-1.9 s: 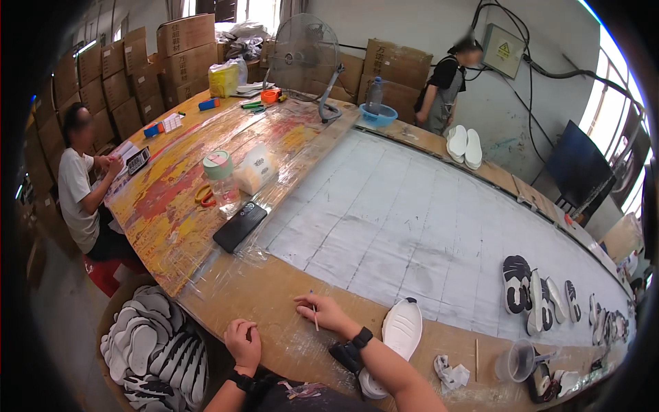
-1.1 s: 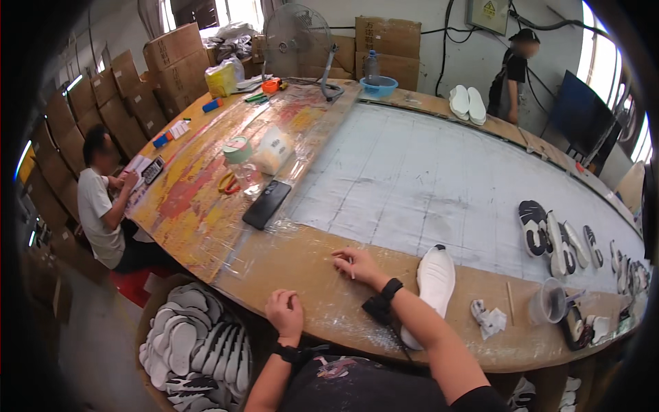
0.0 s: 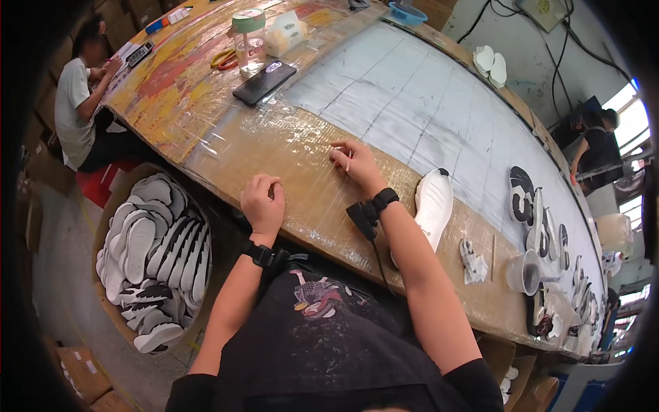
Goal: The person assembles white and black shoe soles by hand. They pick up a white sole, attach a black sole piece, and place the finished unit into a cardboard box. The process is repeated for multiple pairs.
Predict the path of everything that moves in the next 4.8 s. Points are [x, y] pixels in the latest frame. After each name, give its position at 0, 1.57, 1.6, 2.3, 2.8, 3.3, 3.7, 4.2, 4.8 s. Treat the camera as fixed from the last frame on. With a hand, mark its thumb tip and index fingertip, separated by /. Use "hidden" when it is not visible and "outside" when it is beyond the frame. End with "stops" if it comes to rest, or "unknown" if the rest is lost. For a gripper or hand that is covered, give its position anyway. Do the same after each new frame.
thin pen with blue tip: [348, 162] [356, 160] [357, 161] [355, 158] [352, 159] [346, 161] [335, 164] [444, 164] [551, 260]
left hand: [278, 185]/[277, 181] [279, 184]/[280, 181] [279, 185]/[280, 181] [280, 185]/[280, 181] [277, 187]/[278, 181] [275, 189]/[276, 184] [269, 192]/[269, 188] [270, 189]/[272, 185] [270, 196]/[270, 192]
right hand: [334, 153]/[332, 145] [339, 150]/[337, 147] [339, 151]/[338, 148] [340, 149]/[339, 145] [340, 148]/[338, 146] [338, 150]/[335, 147] [324, 156]/[323, 153] [425, 146]/[386, 114] [563, 282]/[560, 272]

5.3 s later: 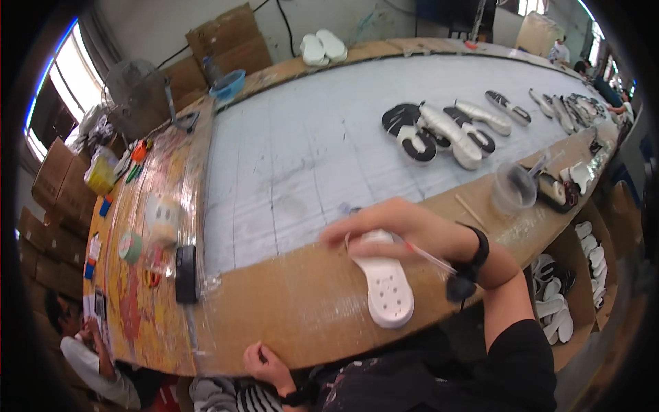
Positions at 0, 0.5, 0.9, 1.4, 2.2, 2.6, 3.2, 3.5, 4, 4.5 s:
thin pen with blue tip: [417, 250] hidden hidden hidden [397, 324] [416, 301] [441, 267] [451, 252] [403, 241] [449, 284]
white and black shoe sole: [409, 132] [409, 136] [332, 220] [296, 280] [314, 293] [386, 270] [361, 330] stops
white and black shoe sole: [450, 135] [450, 135] [450, 135] [450, 135] [450, 135] [450, 135] [383, 154] [336, 264] [313, 246] [371, 266]
left hand: [263, 348]/[261, 346] [262, 349]/[260, 345] [270, 261]/[244, 237] [213, 264]/[231, 253] [280, 286]/[338, 283] [386, 297]/[360, 264] [323, 256]/[311, 230] [248, 224]/[271, 213] [312, 274]/[307, 246] [367, 277]/[359, 249]
right hand: [353, 258]/[333, 238] [414, 160]/[425, 144] [404, 241]/[379, 217] [374, 277]/[361, 253] [361, 328]/[338, 302] [450, 155]/[453, 150] [427, 177]/[419, 166] [418, 273]/[414, 250] [372, 294]/[370, 235] [411, 282]/[402, 247]

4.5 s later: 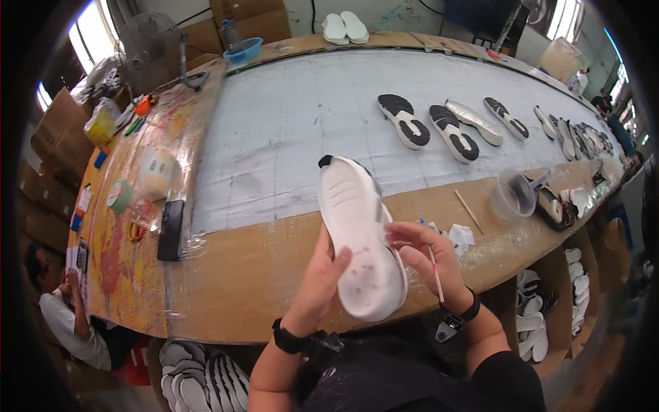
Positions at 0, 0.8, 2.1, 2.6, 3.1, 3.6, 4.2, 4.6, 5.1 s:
thin pen with blue tip: [435, 268] hidden [393, 284] hidden hidden hidden [419, 222] [359, 290] hidden
white and black shoe sole: [359, 237] [333, 285] stops
white and black shoe sole: [404, 121] [400, 118] [277, 217] [261, 237] [234, 265] stops
white and black shoe sole: [454, 133] [454, 133] [454, 133] [454, 133] [429, 130] [338, 155] [299, 197] [247, 237] [306, 224]
left hand: [354, 248]/[349, 222] [275, 271]/[264, 254] [272, 229]/[278, 197] [226, 250]/[290, 234] [237, 274]/[221, 259] [240, 235]/[220, 200] [307, 226]/[258, 171] [242, 233]/[258, 198] [298, 236]/[292, 209]
right hand: [397, 260]/[392, 224] [402, 145]/[414, 129] [351, 306]/[340, 233] [383, 182]/[370, 172] [429, 161]/[451, 142] [397, 175]/[383, 153] [373, 223]/[347, 216] [327, 312]/[304, 239] [373, 150]/[363, 146]

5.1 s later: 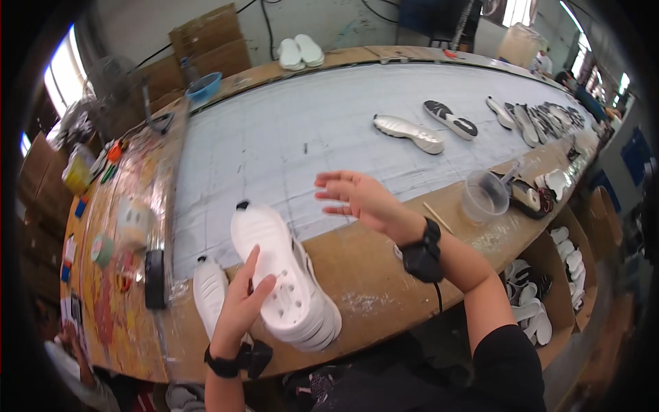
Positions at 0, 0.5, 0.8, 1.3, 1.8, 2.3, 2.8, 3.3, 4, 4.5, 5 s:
thin pen with blue tip: hidden hidden hidden [397, 216] [375, 265] [342, 327] [392, 266] [385, 285] [378, 248] hidden hidden
white and black shoe sole: [321, 336] [321, 336] [321, 336] [321, 336] [321, 336] [321, 336] [321, 336] [321, 336] [321, 336] [321, 336] [320, 306]
white and black shoe sole: [314, 330] [314, 330] [314, 330] [314, 330] [314, 330] [314, 330] [314, 330] [314, 330] [314, 330] [314, 330] [302, 311]
white and black shoe sole: [307, 322] [307, 322] [307, 322] [307, 322] [307, 322] [307, 322] [307, 322] [307, 322] [307, 322] [307, 322] [281, 313]
white and black shoe sole: [273, 268] [285, 258] [286, 275] [286, 275] [286, 275] [286, 275] [286, 275] [286, 275] [286, 275] [286, 275] [256, 318]
white and black shoe sole: [409, 134] [407, 138] [386, 132] [261, 231] [243, 237] [207, 303] [267, 234] [249, 263] [278, 239] [279, 268] [226, 304]
left hand: [271, 278]/[262, 251] [261, 293]/[261, 275] [246, 286]/[245, 265] [186, 201]/[213, 190] [264, 248]/[227, 206] [208, 266]/[230, 235] [272, 302]/[227, 232] [291, 309]/[255, 241] [251, 271]/[223, 229] [264, 272]/[285, 263] [217, 320]/[231, 302]
right hand: [331, 183]/[322, 178] [441, 138]/[455, 150] [396, 143]/[400, 142] [369, 257]/[368, 212] [339, 245]/[320, 226] [314, 343]/[280, 294] [345, 266]/[318, 232] [342, 284]/[315, 243] [335, 248]/[314, 221] [332, 264]/[322, 249] [307, 288]/[307, 268]

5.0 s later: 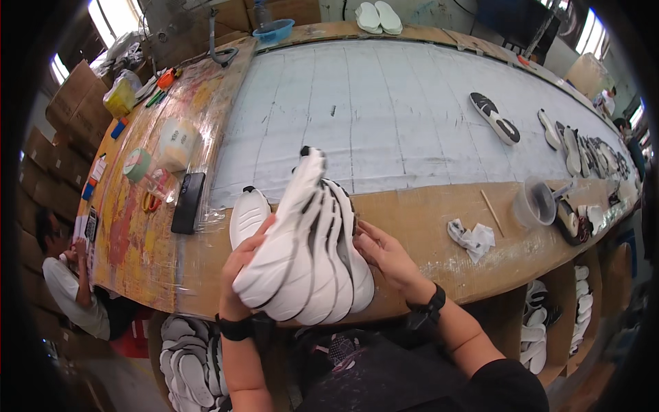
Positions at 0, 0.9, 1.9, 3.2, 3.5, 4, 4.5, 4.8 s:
white and black shoe sole: [358, 263] [410, 252] [423, 228] [415, 216] [435, 266] [430, 283] [396, 287] [397, 282]
white and black shoe sole: [342, 263] [383, 261] [403, 234] [367, 215] [387, 259] [411, 280] [404, 278] [406, 272]
white and black shoe sole: [321, 260] [363, 266] [380, 240] [322, 214] [334, 247] [384, 276] [413, 263] [414, 258]
white and black shoe sole: [299, 257] [340, 266] [354, 244] [282, 214] [289, 234] [352, 273] [424, 247] [421, 240]
white and black shoe sole: [281, 232] [314, 271] [330, 252] [248, 213] [245, 221] [300, 276] [412, 212] [414, 208]
left hand: [256, 251]/[277, 235] [306, 280]/[322, 276] [315, 274]/[338, 248] [283, 276]/[293, 248] [265, 259]/[281, 230] [301, 264]/[317, 246] [409, 208]/[410, 207] [340, 243]/[313, 212]
right hand: [356, 239]/[357, 220] [416, 256]/[413, 236] [443, 220]/[426, 191] [429, 270]/[408, 227] [446, 265]/[407, 232] [438, 250]/[428, 262] [439, 256]/[433, 258] [454, 249]/[446, 245]

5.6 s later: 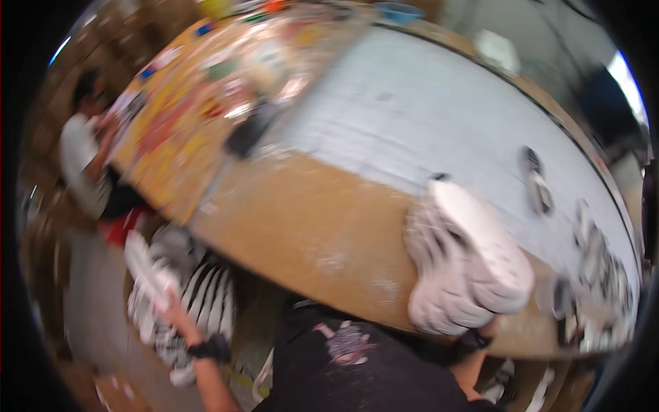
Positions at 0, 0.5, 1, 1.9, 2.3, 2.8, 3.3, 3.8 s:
thin pen with blue tip: hidden hidden hidden hidden [569, 276] [542, 290] [489, 310] [444, 356]
white and black shoe sole: [438, 299] [422, 287] [427, 295] [427, 295] [427, 295] [427, 295] hidden hidden
white and black shoe sole: [451, 288] [432, 276] [435, 282] [435, 282] [435, 282] [435, 282] hidden hidden
white and black shoe sole: [150, 273] hidden hidden hidden [175, 305] stops
white and black shoe sole: [463, 275] [451, 262] stops
white and black shoe sole: [536, 180] [536, 180] [536, 180] [531, 159] [528, 164] [547, 145] [417, 198] [386, 222]
left hand: [172, 289]/[157, 293] [278, 247]/[279, 241] [322, 259]/[323, 251] [329, 249]/[333, 240] [434, 106]/[450, 78] [494, 106]/[477, 50] [361, 162]/[417, 159] [338, 210]/[394, 197]
right hand: [499, 288]/[501, 272] [479, 258]/[470, 249] [539, 164]/[532, 166] [541, 200]/[536, 185] [559, 247]/[572, 210] [574, 233]/[554, 194] [430, 318]/[487, 261] [393, 354]/[424, 308]

